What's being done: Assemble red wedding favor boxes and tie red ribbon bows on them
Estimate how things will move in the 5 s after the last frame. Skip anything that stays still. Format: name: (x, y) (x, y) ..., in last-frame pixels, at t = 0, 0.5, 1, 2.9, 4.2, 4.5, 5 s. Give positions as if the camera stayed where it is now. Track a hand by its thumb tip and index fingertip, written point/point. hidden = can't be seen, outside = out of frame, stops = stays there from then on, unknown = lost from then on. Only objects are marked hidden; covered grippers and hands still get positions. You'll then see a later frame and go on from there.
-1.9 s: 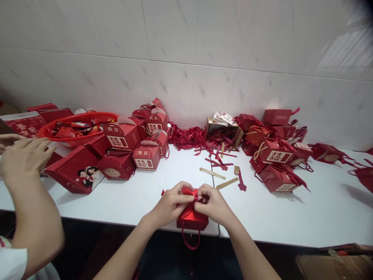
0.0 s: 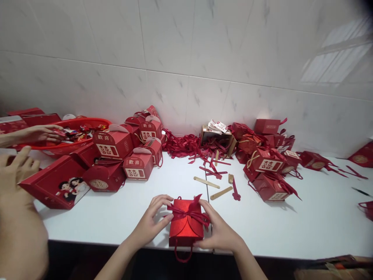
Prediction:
shiny red favor box with rope handle: (186, 223) (262, 117) (253, 131) stops
red satin ribbon: (187, 213) (261, 106) (251, 123) (251, 123) hidden hidden hidden
red favor box with rounded flaps and gold characters: (138, 165) (138, 165) (140, 159) (174, 217) (180, 218) stops
red satin ribbon: hidden hidden hidden (231, 212) (224, 241) stops
left hand: (169, 213)/(171, 208) (171, 223)/(169, 205) (150, 164)/(128, 154) (172, 219)/(176, 197) (181, 207)/(187, 203) stops
right hand: (197, 249)/(195, 200) (247, 135)/(271, 124) (219, 191)/(218, 194) (253, 171)/(250, 169) (194, 200)/(197, 209) (194, 201)/(196, 209) (193, 203)/(195, 210)

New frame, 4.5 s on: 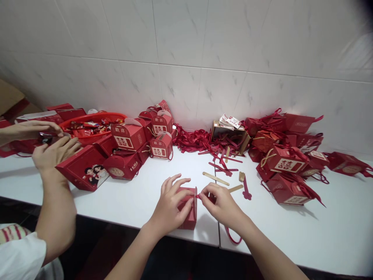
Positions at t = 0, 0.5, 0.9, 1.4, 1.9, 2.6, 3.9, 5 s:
red favor box with rounded flaps and gold characters: (187, 208) (187, 208) (188, 209) (184, 212) (181, 209) (176, 213) (181, 209) (182, 209)
red satin ribbon: (231, 236) (232, 238) (231, 238) (228, 235) (240, 213) (170, 193) (182, 198) (178, 198)
left hand: (189, 199)/(194, 197) (189, 198)/(194, 198) (190, 198)/(194, 198) (180, 189)/(185, 188) (163, 202)/(162, 198) (161, 199)/(160, 197) (159, 205)/(162, 187) (168, 191)/(167, 203)
right hand: (202, 194)/(203, 203) (201, 196)/(202, 203) (200, 196)/(201, 203) (191, 192)/(188, 194) (297, 210)/(284, 198) (175, 195)/(168, 197) (200, 210)/(200, 191) (190, 209)/(192, 190)

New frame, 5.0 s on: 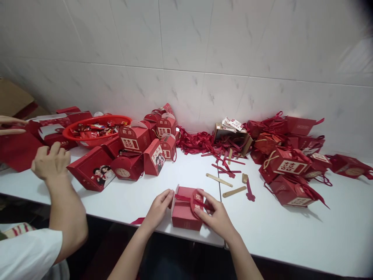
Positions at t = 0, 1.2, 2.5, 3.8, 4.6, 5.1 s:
red satin ribbon: (184, 198) (189, 200) (188, 200) (188, 191) (187, 198) (187, 198)
left hand: (174, 191)/(173, 202) (167, 196)/(169, 202) (183, 158)/(180, 145) (148, 182)/(147, 172) (181, 197)/(176, 193) (182, 198)/(177, 192)
right hand: (196, 209)/(197, 191) (214, 201)/(207, 209) (209, 157)/(206, 157) (232, 192)/(226, 188) (199, 199)/(197, 187) (190, 209)/(193, 186)

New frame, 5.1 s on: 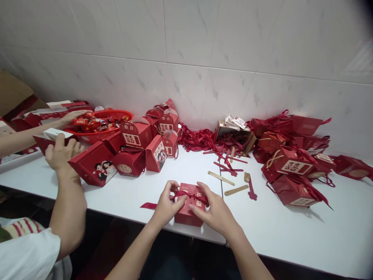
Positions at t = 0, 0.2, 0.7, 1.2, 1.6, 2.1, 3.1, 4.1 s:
red favor box with rounded flaps and gold characters: (190, 206) (191, 205) (193, 213) (192, 214) (191, 216) (189, 211) (192, 213) (305, 127)
red satin ribbon: (190, 195) (191, 196) (192, 204) (194, 202) (192, 204) (188, 201) (193, 205) (312, 114)
left hand: (184, 195)/(179, 189) (183, 193)/(176, 192) (187, 204)/(189, 211) (184, 207)/(199, 203) (191, 206)/(199, 210) (180, 200)/(184, 206) (178, 201)/(178, 207) (160, 154)/(137, 142)
right hand: (193, 206)/(196, 184) (207, 202)/(206, 193) (206, 199)/(206, 210) (194, 208)/(192, 212) (195, 211)/(192, 212) (206, 201)/(205, 203) (201, 242)/(204, 191) (216, 214)/(215, 198)

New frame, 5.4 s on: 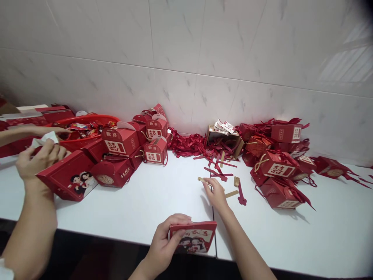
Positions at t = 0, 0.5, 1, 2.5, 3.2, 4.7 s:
red wedge-shaped favor box with couple picture: (193, 236) (185, 228) (184, 218) (188, 229) (185, 232) (182, 240)
tan handle strap: (205, 182) (205, 178) (192, 220) (209, 232) (216, 244) (214, 245)
left hand: (182, 227)/(188, 226) (176, 218)/(179, 216) (177, 218)/(182, 211) (185, 237)/(178, 244) (189, 240)/(181, 239) (193, 254)/(187, 253)
right hand: (203, 180)/(202, 181) (201, 178)/(199, 177) (194, 222)/(189, 224) (202, 231)/(214, 215) (218, 244)/(219, 245) (202, 236)/(191, 238)

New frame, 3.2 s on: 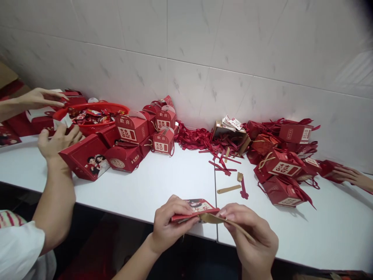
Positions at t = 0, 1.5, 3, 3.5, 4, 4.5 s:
red wedge-shaped favor box with couple picture: (195, 211) (193, 217) (190, 208) (195, 225) (194, 246) (189, 251)
tan handle strap: (224, 222) (221, 223) (220, 222) (219, 228) (223, 239) (216, 248)
left hand: (197, 219)/(191, 217) (201, 229)/(197, 228) (193, 219)/(189, 223) (191, 229)/(191, 228) (197, 236)/(207, 239) (190, 244)/(197, 252)
right hand: (225, 222)/(228, 221) (211, 215)/(200, 216) (221, 222)/(225, 226) (203, 222)/(219, 228) (203, 239)/(221, 234) (198, 247)/(217, 241)

